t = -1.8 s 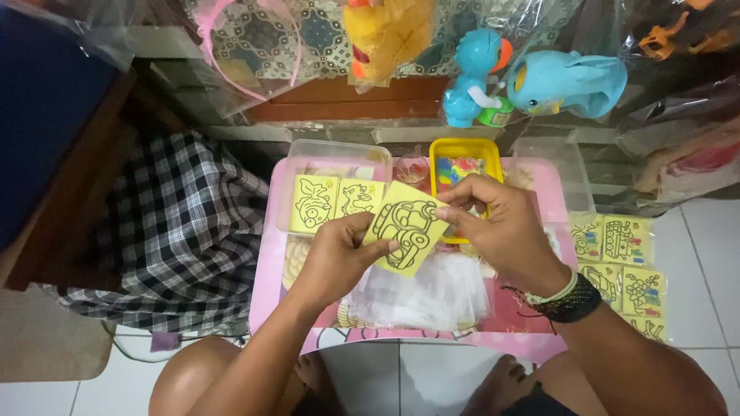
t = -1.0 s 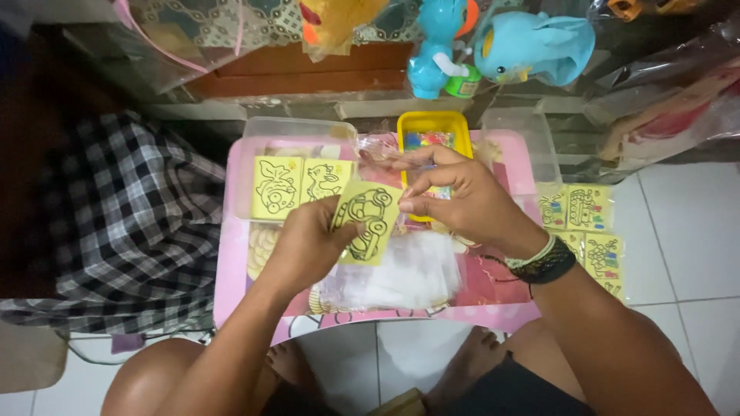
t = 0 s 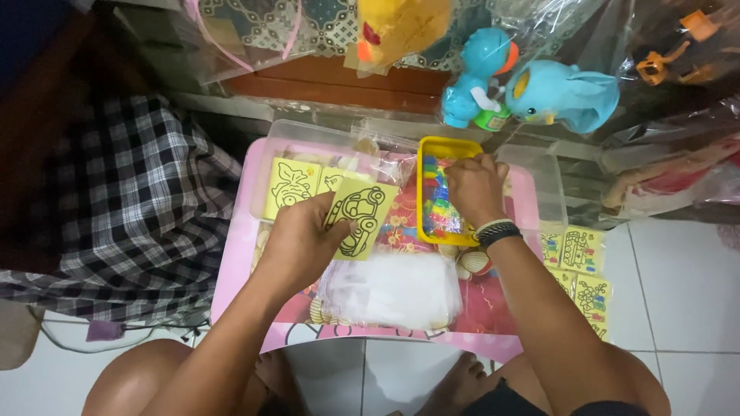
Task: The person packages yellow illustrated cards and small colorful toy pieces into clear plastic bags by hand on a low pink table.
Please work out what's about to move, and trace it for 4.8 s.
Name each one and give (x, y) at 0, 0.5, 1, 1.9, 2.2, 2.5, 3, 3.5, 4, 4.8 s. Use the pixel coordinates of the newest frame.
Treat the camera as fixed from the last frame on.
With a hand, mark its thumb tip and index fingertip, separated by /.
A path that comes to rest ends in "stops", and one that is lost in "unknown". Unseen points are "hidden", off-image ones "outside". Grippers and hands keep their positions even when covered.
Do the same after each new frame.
yellow card with car drawing: (358, 217) (356, 217) (357, 217) (392, 229) (390, 224) (326, 180) (310, 182) (317, 177) (365, 209) (391, 226)
clear plastic bag: (367, 194) (363, 195) (365, 198) (401, 211) (400, 206) (331, 153) (319, 149) (326, 145) (378, 191) (400, 207)
small packet of colorful pieces: hidden hidden (469, 168) (419, 206) (395, 235) (338, 188) (319, 194) (325, 189) (367, 220) (399, 238)
thin wooden stick: hidden hidden hidden hidden hidden hidden hidden hidden (477, 153) (404, 243)
left hand: (347, 230)/(344, 222) (345, 230)/(339, 226) (350, 231)/(344, 224) (380, 243)/(370, 244) (378, 237)/(368, 236) (325, 194)/(319, 182) (301, 204)/(300, 191) (305, 197)/(301, 193) (342, 223)/(327, 220) (381, 238)/(376, 234)
right hand: (450, 173)/(447, 174) (451, 171)/(447, 171) (487, 174)/(485, 159) (442, 198)/(432, 190) (472, 159)/(458, 154) (429, 170)/(426, 158) (402, 167)/(405, 161) (410, 156)/(409, 154) (507, 154)/(500, 143) (441, 192)/(414, 182)

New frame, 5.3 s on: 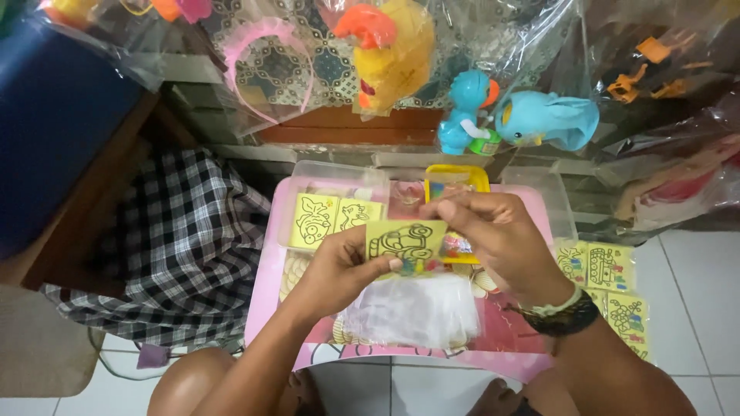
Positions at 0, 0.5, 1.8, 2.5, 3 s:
yellow card with car drawing: (405, 247) (403, 257) (394, 250) (393, 253) (393, 261)
clear plastic bag: (407, 231) (405, 237) (399, 233) (393, 251) (393, 261)
left hand: (396, 268)/(397, 245) (385, 228)/(398, 228) (384, 238)/(390, 213) (377, 239)/(377, 233) (377, 239)/(377, 234)
right hand: (442, 206)/(424, 204) (440, 217)/(422, 224) (427, 237)/(426, 217) (416, 238)/(419, 234) (421, 237)/(421, 218)

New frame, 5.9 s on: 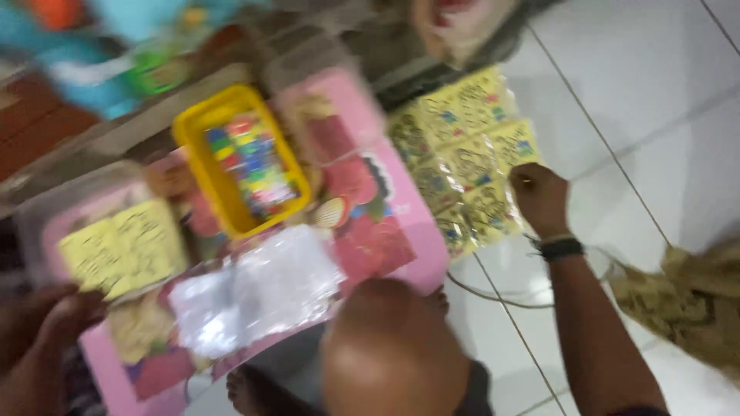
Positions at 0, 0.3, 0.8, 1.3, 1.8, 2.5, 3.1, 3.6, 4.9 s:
clear plastic bag: hidden hidden hidden (239, 280) (221, 281) (130, 313) (126, 314) (113, 300) outside
left hand: (67, 306)/(70, 292) (74, 280)/(76, 266) (62, 288)/(63, 272) (39, 301)/(42, 281) (49, 299)/(54, 279) (112, 290)/(125, 268) (123, 306)/(133, 277) (130, 304)/(113, 246) outside
right hand: (514, 179)/(514, 171) (397, 122)/(387, 106) (240, 253)/(225, 229) (248, 254)/(242, 250) (224, 248)/(213, 249) (120, 249)/(117, 229) (139, 285)/(112, 283) (147, 316)/(93, 281) (145, 206)/(123, 193)

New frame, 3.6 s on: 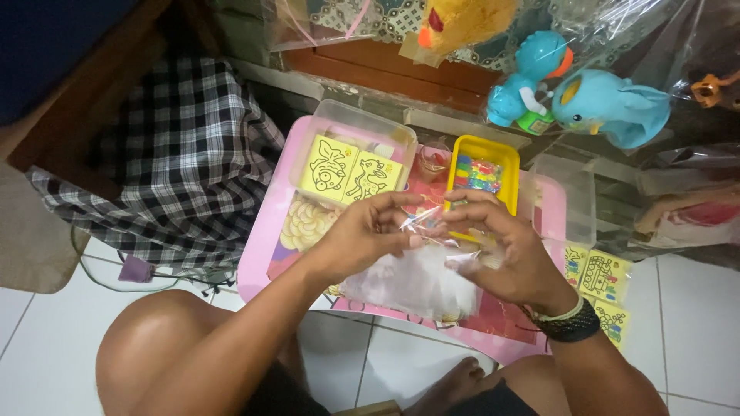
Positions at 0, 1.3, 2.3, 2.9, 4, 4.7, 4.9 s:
yellow card with fish drawing: (327, 168) (327, 168) (354, 166) (545, 128) (463, 189) (434, 221) (412, 246)
clear plastic bag: (420, 237) (320, 102) (312, 92) (382, 166) (415, 216) (414, 231) (419, 228)
left hand: (417, 246)/(421, 201) (304, 141)/(312, 130) (298, 132)/(304, 124) (366, 194)/(372, 185) (406, 232)/(418, 217) (407, 242)/(409, 242) (407, 241)/(413, 233)
right hand: (444, 267)/(443, 223) (384, 175)/(380, 156) (384, 156)/(392, 150) (583, 155)/(608, 152) (513, 185)/(514, 174) (476, 210)/(471, 202) (449, 224)/(446, 218)

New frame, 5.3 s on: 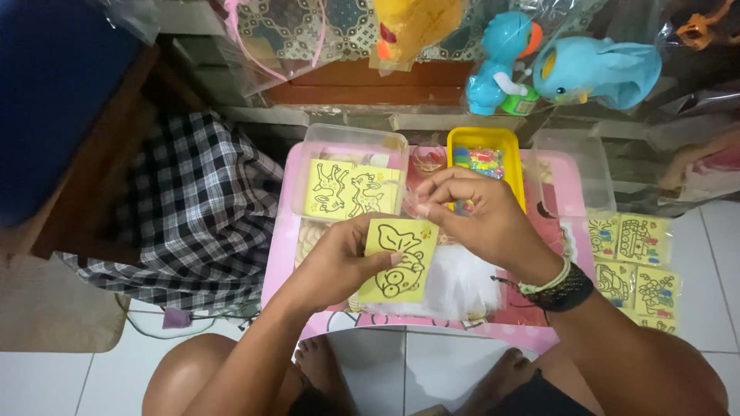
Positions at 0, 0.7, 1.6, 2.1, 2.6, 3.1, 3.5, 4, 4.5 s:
yellow card with fish drawing: (397, 261) (369, 250) (351, 252) (353, 247) (364, 245) (384, 243) (386, 246) (380, 250) (324, 206)
clear plastic bag: (401, 240) (377, 233) (368, 229) (371, 223) (381, 223) (398, 222) (397, 226) (397, 227) (342, 176)
small packet of colorful pieces: hidden hidden hidden (458, 182) (468, 196) (423, 208) (407, 228) (403, 245) (355, 215)
left hand: (394, 259)/(399, 239) (362, 258)/(362, 246) (355, 256)/(357, 246) (351, 248)/(355, 237) (365, 245)/(356, 242) (378, 249)/(372, 233) (380, 253)/(376, 244) (387, 252)/(389, 241) (336, 211)/(329, 201)
right hand: (418, 218)/(422, 222) (460, 184)/(455, 180) (446, 189)/(442, 179) (465, 182)/(464, 179) (503, 183)/(498, 172) (435, 208)/(427, 196) (423, 218)/(415, 211) (420, 227)/(417, 214) (434, 170)/(435, 162)

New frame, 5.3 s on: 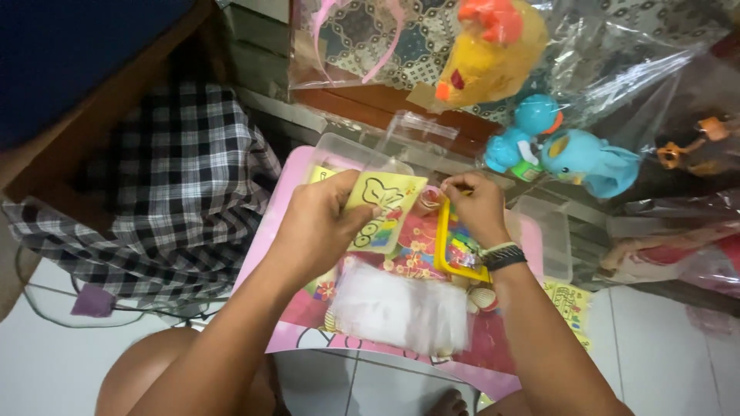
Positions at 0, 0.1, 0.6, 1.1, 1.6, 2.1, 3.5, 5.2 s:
yellow card with fish drawing: (379, 211) (382, 210) (425, 242) (436, 256) (439, 266) (446, 260) (428, 245) (571, 353)
clear plastic bag: (392, 185) (396, 183) (438, 227) (462, 243) (448, 243) (454, 236) (431, 241) (571, 353)
small packet of colorful pieces: (385, 228) (387, 228) (424, 256) (439, 271) (455, 285) (462, 276) (456, 260) (575, 369)
thin wooden stick: hidden (449, 191) (556, 204) hidden hidden hidden hidden hidden
left hand: (369, 217)/(368, 205) (372, 217)/(368, 205) (413, 247)/(405, 237) (426, 265)/(424, 254) (435, 271)/(439, 253) (422, 222)/(442, 233) (418, 234)/(430, 217) unknown
right hand: (447, 190)/(446, 183) (462, 188)/(464, 181) (588, 215)/(593, 205) (493, 251)/(487, 245) (511, 253)/(499, 241) (485, 231)/(503, 179) (458, 240)/(455, 227) (590, 354)/(594, 353)

